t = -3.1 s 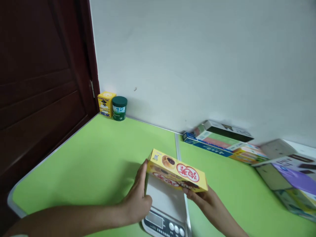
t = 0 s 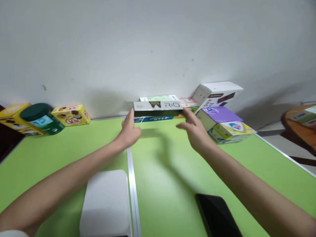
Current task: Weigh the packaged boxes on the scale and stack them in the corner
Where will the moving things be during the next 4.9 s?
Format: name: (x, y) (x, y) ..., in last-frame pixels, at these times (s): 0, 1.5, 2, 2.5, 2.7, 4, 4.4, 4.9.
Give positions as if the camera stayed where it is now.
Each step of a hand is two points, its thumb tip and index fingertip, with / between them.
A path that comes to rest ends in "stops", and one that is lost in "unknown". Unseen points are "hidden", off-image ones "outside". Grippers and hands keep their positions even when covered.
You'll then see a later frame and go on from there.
silver and black R&O toothpaste box: (158, 109) (103, 183) (83, 132) (81, 129) (77, 129) stops
light green toothpaste box: (158, 98) (158, 98) (158, 98) (158, 98) (158, 98) (159, 103) (123, 166) (102, 202)
left hand: (131, 137)/(133, 113) (63, 228)/(67, 186) (68, 143)/(64, 132) (75, 139)/(67, 130) (72, 141)/(65, 131) (145, 114)/(147, 102) (83, 220)/(86, 171) outside/(61, 203)

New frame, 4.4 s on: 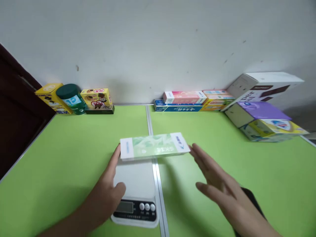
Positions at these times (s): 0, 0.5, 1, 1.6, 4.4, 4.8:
light green toothpaste box: (155, 146) (133, 174) (131, 156) (100, 107) (98, 107) (98, 107)
pink toothpaste box: (184, 97) (184, 97) (184, 97) (184, 97) (148, 145) (133, 169)
left hand: (121, 183)/(119, 146) (96, 201)/(95, 169) (96, 190)/(96, 158) (89, 120)/(83, 106) (122, 172)/(118, 141) (101, 199)/(97, 167)
right hand: (194, 178)/(193, 146) (177, 210)/(177, 175) (162, 184)/(163, 158) (110, 115)/(112, 103) (186, 178)/(180, 151) (169, 201)/(167, 176)

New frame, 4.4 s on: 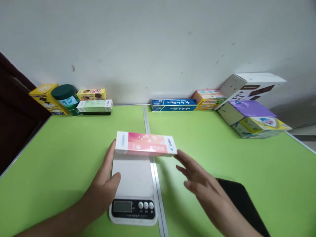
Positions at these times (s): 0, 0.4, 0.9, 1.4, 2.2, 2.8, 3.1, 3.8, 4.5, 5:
silver and black R&O toothpaste box: (96, 113) (96, 113) (96, 113) (96, 113) (96, 113) (96, 113) (97, 111) (91, 127) (94, 108) (94, 102)
light green toothpaste box: (95, 105) (95, 105) (95, 105) (99, 111) (100, 132) (101, 137) (101, 137) (101, 137) (101, 117) (103, 116)
pink toothpaste box: (146, 144) (131, 168) (126, 150) (99, 104) (101, 123) (103, 131) (103, 131) (103, 131) (97, 102) (102, 111)
left hand: (120, 171)/(115, 141) (99, 199)/(94, 167) (91, 180)/(90, 147) (81, 114)/(78, 100) (81, 140)/(74, 128) (72, 105)/(82, 110) (76, 104)/(85, 109) (59, 137)/(66, 134) (84, 107)/(88, 107) unknown
right hand: (182, 175)/(176, 149) (166, 198)/(165, 173) (143, 165)/(146, 152) (108, 115)/(106, 103) (105, 133)/(105, 117) (112, 110)/(112, 108) (108, 109)/(105, 108) (109, 131)/(112, 122) (103, 114)/(106, 112) (105, 107)/(108, 108)

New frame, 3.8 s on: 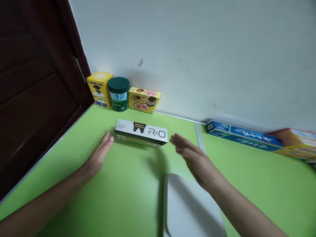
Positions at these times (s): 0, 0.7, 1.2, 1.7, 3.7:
silver and black R&O toothpaste box: (141, 132) (145, 109) (146, 102) (146, 103) (139, 100)
light green toothpaste box: (140, 143) (144, 119) (145, 119) (144, 117) (140, 116)
pink toothpaste box: (140, 140) (143, 102) (145, 113) (144, 112) (141, 110)
long blue toothpaste box: (244, 137) (244, 137) (244, 137) (244, 137) (266, 140)
left hand: (112, 136)/(110, 130) (132, 104)/(135, 105) unknown
right hand: (171, 148)/(168, 133) (153, 119)/(154, 116) (155, 111)/(156, 112) (155, 120)/(162, 108) (289, 160)/(281, 148)

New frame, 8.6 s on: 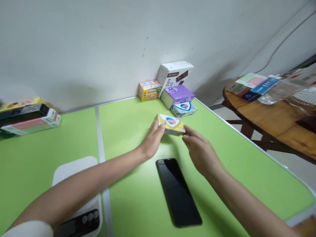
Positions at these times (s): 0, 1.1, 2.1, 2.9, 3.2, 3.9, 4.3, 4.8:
yellow and white soap box: (170, 124) (34, 207) (15, 112) (12, 109) (8, 109) (6, 106) stops
blue and white soap box: (184, 109) (184, 109) (184, 109) (184, 109) (184, 109) (184, 109) (184, 109) (179, 114)
left hand: (163, 123)/(162, 117) (44, 231)/(54, 196) (20, 121)/(9, 112) (14, 125)/(1, 111) (15, 128)/(10, 115) (87, 202)/(85, 210) (159, 132)/(165, 121) (172, 127)/(175, 113)
right hand: (181, 134)/(179, 125) (91, 212)/(102, 183) (22, 122)/(22, 107) (21, 107)/(23, 104) (19, 107)/(21, 103) (100, 203)/(87, 218) (182, 123)/(182, 115) (185, 117)/(186, 113)

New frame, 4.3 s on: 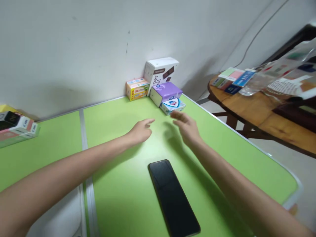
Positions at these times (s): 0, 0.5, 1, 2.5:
blue and white soap box: (173, 105) (168, 111) (96, 163) outside
left hand: (148, 133)/(154, 120) (161, 125)/(164, 111) (65, 218)/(68, 172) outside
right hand: (171, 121)/(170, 113) (174, 114)/(174, 110) (95, 197)/(107, 158) outside

